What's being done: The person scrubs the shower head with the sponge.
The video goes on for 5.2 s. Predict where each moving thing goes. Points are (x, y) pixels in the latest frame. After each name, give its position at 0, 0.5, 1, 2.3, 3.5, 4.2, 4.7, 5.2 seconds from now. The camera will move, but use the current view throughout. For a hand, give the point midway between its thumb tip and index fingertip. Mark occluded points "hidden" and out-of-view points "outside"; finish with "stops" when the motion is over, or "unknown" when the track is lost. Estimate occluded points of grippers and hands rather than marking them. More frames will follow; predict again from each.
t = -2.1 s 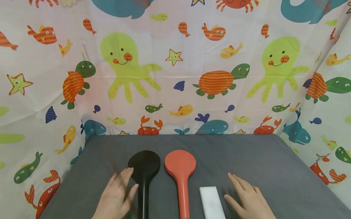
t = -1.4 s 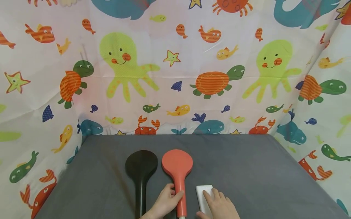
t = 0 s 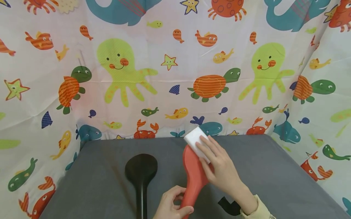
coral red shower head: (195, 173) (194, 155) (196, 168) (183, 152) (183, 154) (185, 161) (187, 162) (189, 162)
white rectangular sponge: (199, 143) (181, 166) (210, 135) (190, 159) (191, 161) (192, 161) (209, 146) (210, 147)
left hand: (194, 196) (191, 192) (193, 194) (188, 184) (188, 184) (187, 185) (188, 188) (189, 191)
right hand: (199, 151) (186, 176) (209, 143) (196, 170) (198, 171) (199, 170) (210, 156) (214, 157)

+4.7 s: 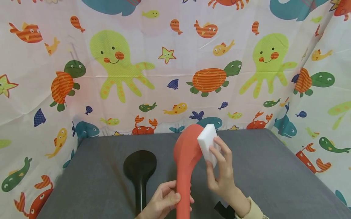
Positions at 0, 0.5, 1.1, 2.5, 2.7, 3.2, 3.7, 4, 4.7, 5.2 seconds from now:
coral red shower head: (186, 161) (187, 161) (189, 161) (199, 167) (201, 169) (200, 169) (199, 167) (197, 168) (194, 167) (189, 173)
white rectangular sponge: (208, 144) (209, 145) (218, 143) (218, 134) (217, 136) (215, 139) (218, 140) (212, 141) (208, 142) (194, 153)
left hand: (186, 187) (188, 190) (189, 188) (188, 190) (188, 190) (184, 189) (181, 187) (180, 187) stops
right hand: (209, 155) (213, 156) (222, 146) (224, 135) (223, 136) (217, 140) (220, 140) (214, 143) (209, 148) (196, 163)

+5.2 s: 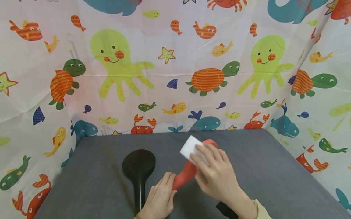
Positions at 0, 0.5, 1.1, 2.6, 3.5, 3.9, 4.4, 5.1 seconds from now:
coral red shower head: (189, 171) (197, 157) (194, 165) (184, 161) (184, 162) (183, 165) (189, 163) (188, 164)
white rectangular sponge: (194, 151) (184, 162) (207, 140) (198, 151) (198, 143) (189, 154) (203, 138) (197, 136)
left hand: (178, 183) (177, 183) (179, 184) (185, 184) (184, 183) (185, 185) (186, 188) (187, 190)
right hand: (196, 160) (188, 174) (209, 145) (198, 157) (198, 148) (191, 160) (203, 143) (196, 144)

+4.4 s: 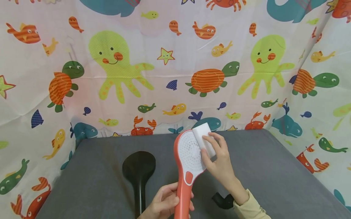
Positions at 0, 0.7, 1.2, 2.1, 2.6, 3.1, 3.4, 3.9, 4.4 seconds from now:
coral red shower head: (189, 165) (188, 166) (181, 167) (174, 153) (172, 157) (169, 157) (173, 159) (167, 159) (171, 161)
white rectangular sponge: (203, 139) (197, 137) (185, 157) (180, 172) (178, 188) (176, 194) (178, 189) (172, 203) (183, 176)
left hand: (186, 190) (187, 192) (187, 190) (182, 184) (176, 177) (173, 174) (174, 176) (172, 172) (177, 177)
right hand: (203, 145) (196, 145) (188, 164) (183, 181) (181, 199) (179, 204) (181, 199) (178, 214) (186, 185)

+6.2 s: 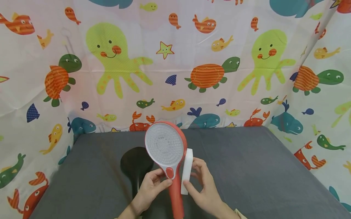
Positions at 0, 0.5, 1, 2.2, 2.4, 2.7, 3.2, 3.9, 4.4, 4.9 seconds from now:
coral red shower head: (168, 161) (162, 160) (169, 158) (164, 158) (166, 154) (163, 157) (162, 157) (159, 155) (167, 154) (160, 152)
white rectangular sponge: (187, 171) (179, 188) (179, 171) (174, 198) (176, 174) (171, 184) (173, 185) (172, 204) (179, 169) (178, 189)
left hand: (175, 174) (172, 171) (174, 170) (170, 166) (173, 171) (171, 166) (169, 166) (167, 163) (174, 172) (167, 163)
right hand: (187, 172) (180, 192) (180, 179) (179, 200) (180, 182) (176, 191) (177, 191) (177, 207) (181, 174) (180, 192)

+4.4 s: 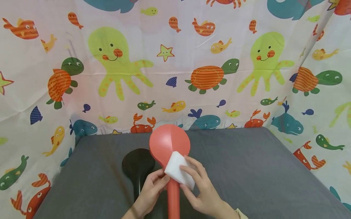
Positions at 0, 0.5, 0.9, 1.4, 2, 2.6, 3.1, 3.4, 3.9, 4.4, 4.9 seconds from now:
coral red shower head: (168, 156) (160, 153) (166, 156) (166, 156) (164, 155) (162, 156) (158, 155) (161, 158) (175, 168) (177, 169) (178, 170)
white rectangular sponge: (179, 170) (178, 191) (182, 169) (183, 179) (182, 190) (185, 187) (175, 188) (174, 195) (195, 197) (210, 194) (210, 194)
left hand: (174, 173) (167, 164) (174, 170) (172, 168) (170, 168) (169, 168) (167, 166) (170, 169) (178, 175) (180, 173) (181, 172)
right hand: (181, 175) (180, 193) (182, 174) (184, 180) (183, 187) (185, 182) (178, 192) (178, 200) (196, 200) (210, 194) (209, 195)

